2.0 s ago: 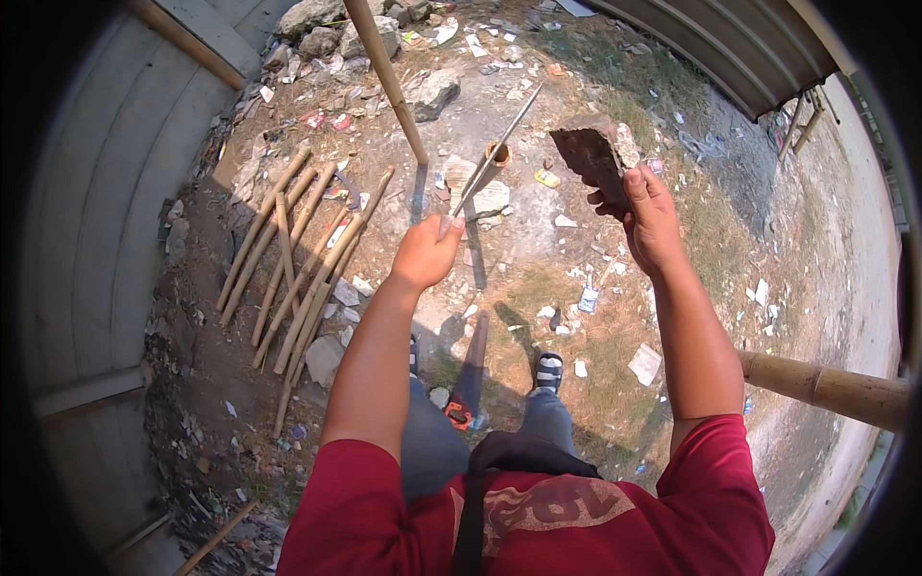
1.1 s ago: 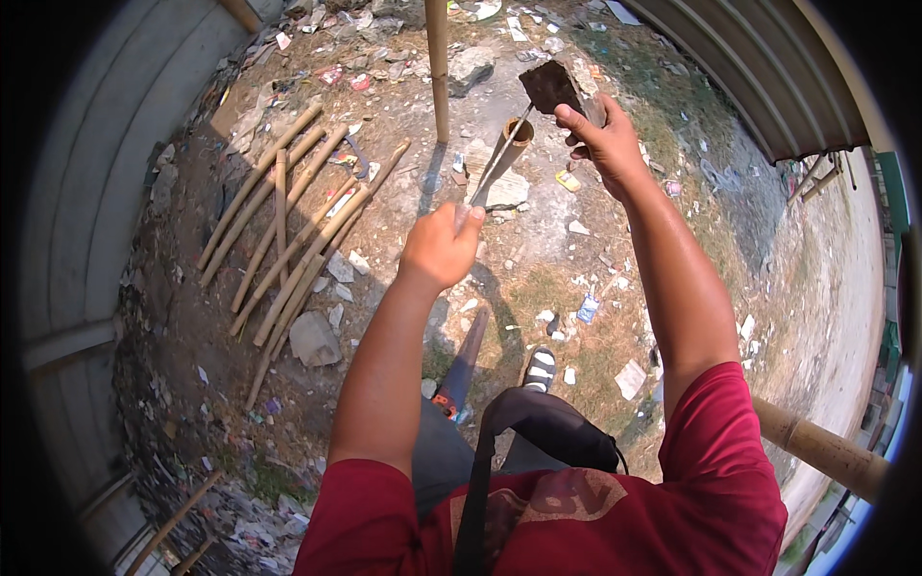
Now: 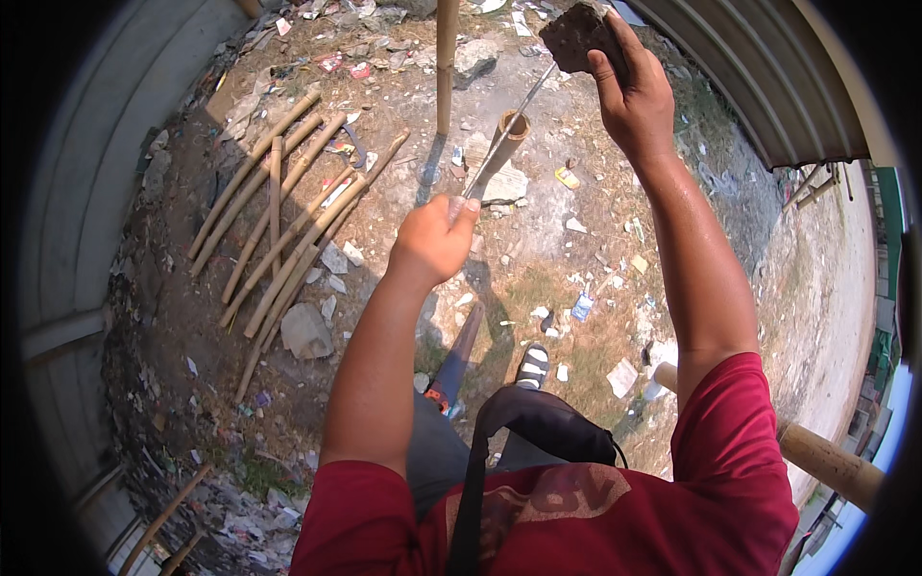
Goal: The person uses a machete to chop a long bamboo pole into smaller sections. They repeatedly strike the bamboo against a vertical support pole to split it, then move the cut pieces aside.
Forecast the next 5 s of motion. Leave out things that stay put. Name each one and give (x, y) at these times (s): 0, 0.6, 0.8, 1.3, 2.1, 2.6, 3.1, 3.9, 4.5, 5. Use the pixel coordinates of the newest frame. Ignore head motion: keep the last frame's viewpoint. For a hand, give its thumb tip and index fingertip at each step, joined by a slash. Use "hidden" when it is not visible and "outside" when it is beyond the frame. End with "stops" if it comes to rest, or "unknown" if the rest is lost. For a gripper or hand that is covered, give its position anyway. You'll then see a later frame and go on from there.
machete: (500, 140) (498, 143) (512, 146) (522, 147) (523, 134) (560, 130) (583, 124) (540, 91) (548, 121) (629, 115)
dark flat stone: (582, 39) (564, 66) (598, 39) (592, 65) (669, 217) hidden hidden hidden hidden hidden
hollow bamboo pole: (498, 150) (501, 150) (505, 153) (522, 147) (515, 144) (525, 134) (520, 137) (496, 134) (499, 141) (518, 122)
left hand: (469, 205)/(452, 221) (480, 204)/(456, 220) (483, 211)/(461, 226) (501, 199)/(476, 212) (511, 196)/(494, 212) (552, 191)/(525, 191) (311, 477)/(315, 483) (333, 517)/(341, 521) (329, 510)/(340, 513) (378, 537)/(387, 538)
right hand: (592, 57)/(609, 20) (575, 79)/(585, 45) (596, 66)/(623, 30) (599, 80)/(604, 41) (669, 221)/(689, 200) (556, 204)/(571, 195) (576, 185)/(586, 196) (552, 133)/(573, 152) (559, 169)/(576, 185) (640, 180)/(631, 204)

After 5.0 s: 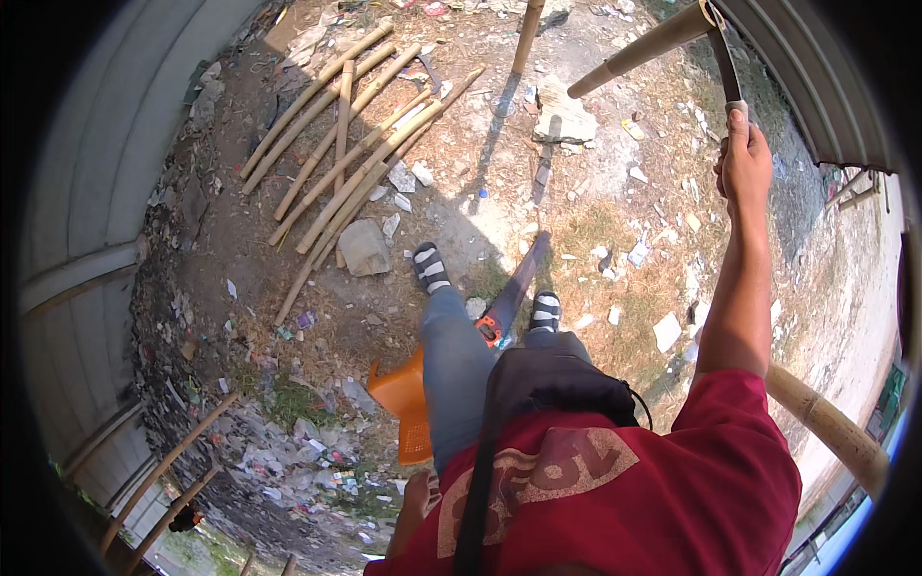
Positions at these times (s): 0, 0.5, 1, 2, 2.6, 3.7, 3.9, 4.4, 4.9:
machete: (725, 65) (639, 49) (673, 25) (679, 63) (671, 88) (638, 79) (637, 74) (647, 63) (666, 54)
hollow bamboo pole: (638, 52) (599, 66) (611, 13) (632, 60) (631, 81) (607, 79) (603, 80) (605, 75) (629, 44)
left hand: (418, 462)/(426, 464) (342, 418)/(350, 423) (300, 407)/(303, 404) (271, 368)/(276, 380) (277, 359)/(279, 360) unknown
right hand: (733, 114)/(722, 135) (640, 86)/(654, 108) (652, 64)/(660, 96) (667, 96)/(668, 124) (653, 119)/(650, 142) (618, 130)/(624, 149) (624, 122)/(629, 141) (643, 105)/(644, 131) (654, 99)/(658, 120)

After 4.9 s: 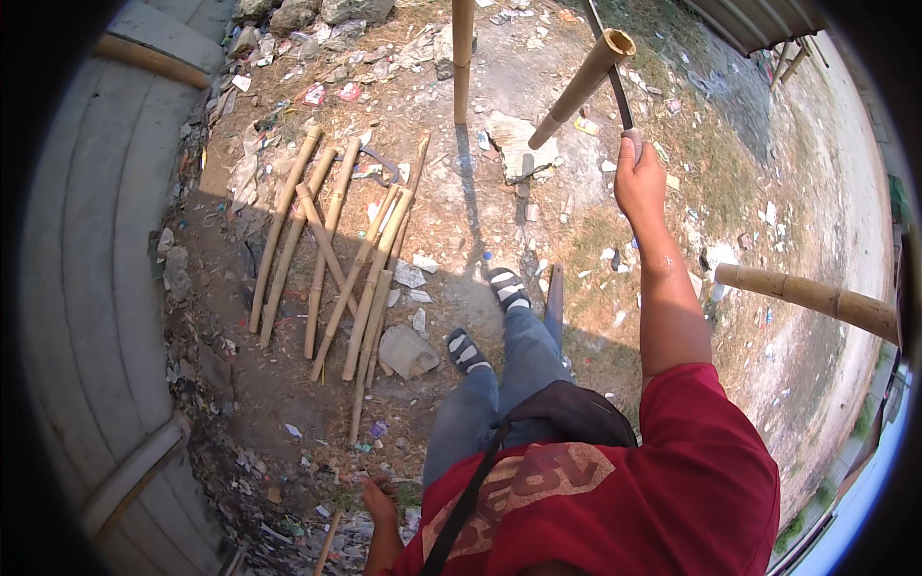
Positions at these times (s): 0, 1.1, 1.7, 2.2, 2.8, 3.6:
machete: (617, 86) (594, 87) (603, 99) (607, 108) (661, 89) (589, 112)
hollow bamboo pole: (578, 91) (564, 101) (577, 105) (581, 103) (620, 53) (574, 106)
left hand: (359, 476)/(384, 475) (368, 499)/(398, 505) (374, 500)/(404, 504) stops
right hand: (624, 146)/(632, 159) (600, 126)/(608, 139) (603, 148)/(610, 161) (613, 157)/(617, 168) (644, 142)/(642, 151) (605, 138)/(615, 155)

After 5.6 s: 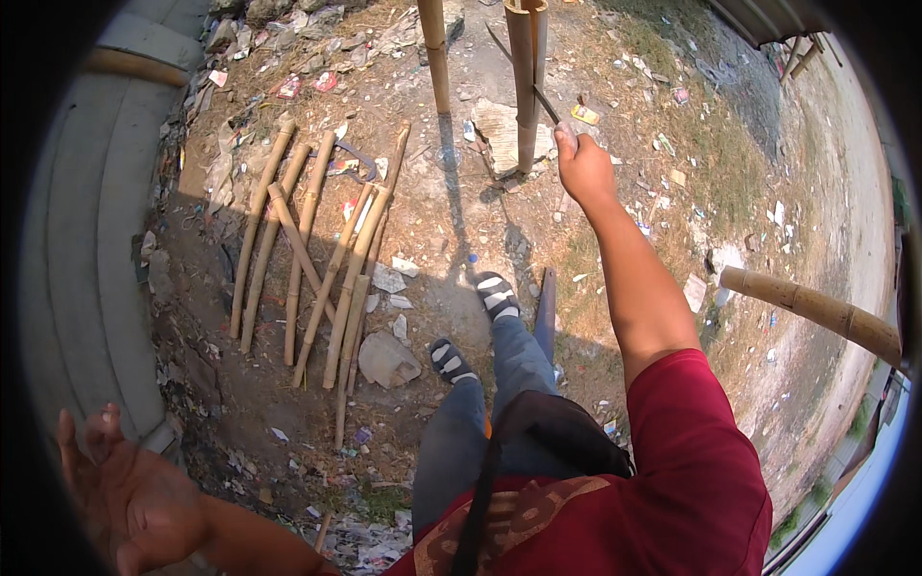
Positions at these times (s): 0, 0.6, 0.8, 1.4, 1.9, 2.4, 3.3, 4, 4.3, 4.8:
machete: (539, 96) (578, 115) (596, 90) (594, 91) (584, 117) (648, 71) (585, 82) (600, 85) (577, 112) (653, 101)
hollow bamboo pole: (527, 84) (573, 100) (588, 75) (582, 81) (581, 100) (644, 35) (585, 65) (540, 92) (552, 108) (564, 90)
left hand: (138, 525)/(105, 399) (354, 472)/(369, 476) (350, 479)/(369, 482) (357, 483)/(378, 490) (367, 486)/(388, 490) (372, 496)/(393, 502) (469, 463)/(467, 442) (411, 359)/(402, 328) (385, 342)/(387, 310) (359, 344)/(368, 322)
right hand: (561, 138)/(578, 150) (579, 162)/(590, 177) (612, 144)/(616, 165) (611, 134)/(615, 155) (586, 161)/(594, 176) (635, 134)/(633, 149) (604, 146)/(610, 163) (612, 121)/(613, 134) (583, 142)/(599, 148) (645, 129)/(642, 145)

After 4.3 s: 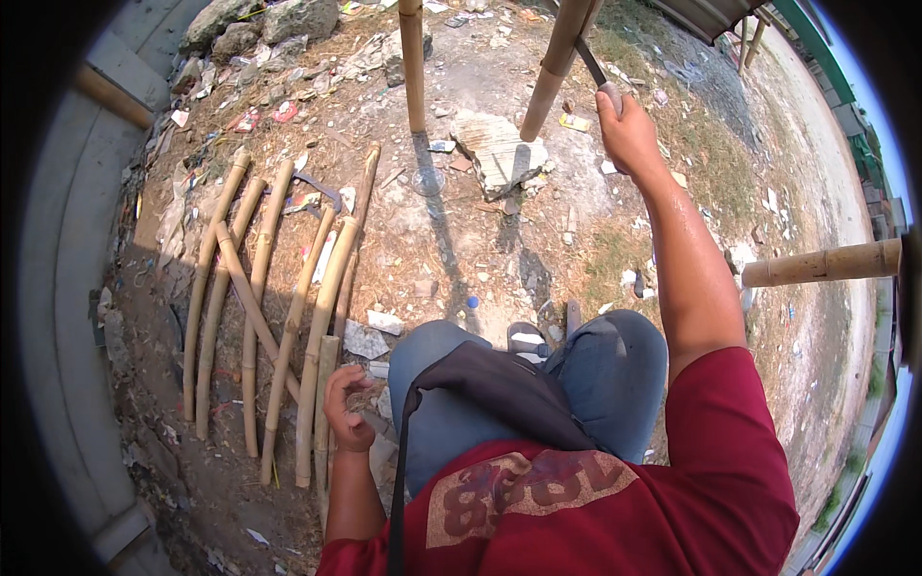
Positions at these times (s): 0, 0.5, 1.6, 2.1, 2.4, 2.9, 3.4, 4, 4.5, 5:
machete: (589, 60) (685, 4) (561, 77) (654, 44) (548, 77) (619, 63) (639, 32) (578, 96) (563, 77) (569, 115)
hollow bamboo pole: (558, 60) (579, 14) (547, 69) (568, 43) (536, 69) (584, 46) (572, 36) (582, 72) (553, 59) (580, 80)
left hand: (359, 421)/(361, 375) (326, 428)/(339, 398) (325, 414)/(340, 394) (323, 411)/(337, 394) (321, 409)/(337, 393) (327, 407)/(344, 395) (325, 412)/(341, 400) (325, 408)/(343, 396) (314, 381)/(330, 358) (334, 368)/(352, 349)
right hand: (606, 91)/(621, 107) (688, 35)/(682, 69) (578, 119)/(585, 141) (640, 94)/(640, 118) (566, 122)/(579, 135) (609, 116)/(614, 129) (653, 76)/(633, 96) (580, 150)/(586, 168) (570, 129)/(574, 138) (569, 172)/(576, 180)

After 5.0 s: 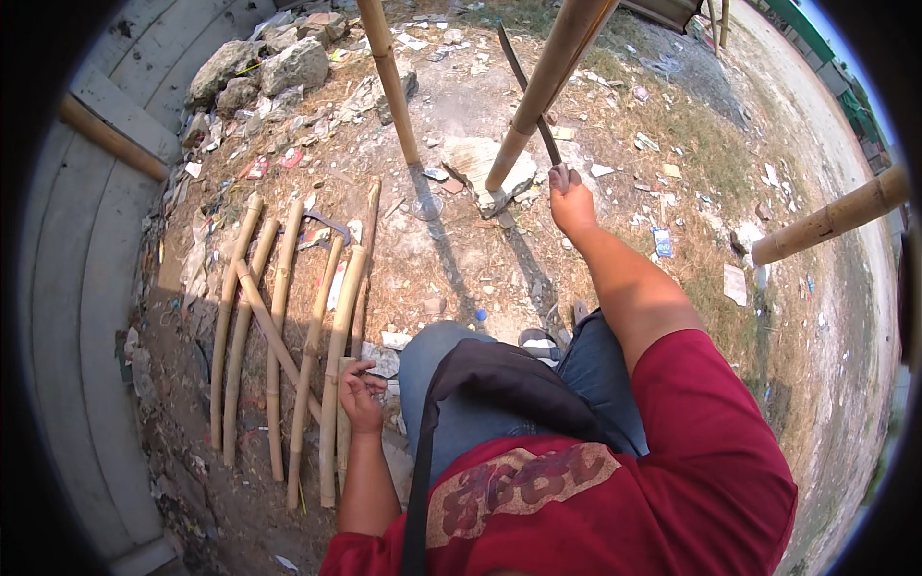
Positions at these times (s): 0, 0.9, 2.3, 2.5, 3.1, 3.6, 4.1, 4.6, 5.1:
machete: (540, 121) (514, 94) (520, 104) (535, 72) (520, 94) (586, 33) (574, 24) (513, 105) (560, 53)
hollow bamboo pole: (545, 86) (503, 90) (511, 88) (521, 68) (508, 85) (524, 38) (525, 35) (501, 101) (503, 76)
left hand: (346, 377)/(365, 362) (343, 395)/(362, 382) (346, 411)/(366, 400) (345, 415)/(364, 405) (346, 414)/(365, 404) (347, 422)/(366, 412) (344, 424)/(363, 414) (344, 427)/(362, 417) (347, 431)/(366, 423)
right hand: (549, 173)/(560, 181) (533, 132)/(548, 144) (534, 152)/(547, 162) (553, 111)/(565, 128) (539, 133)/(554, 146) (575, 81)/(583, 100) (584, 62)/(591, 85) (522, 146)/(538, 157) (551, 91)/(563, 108)

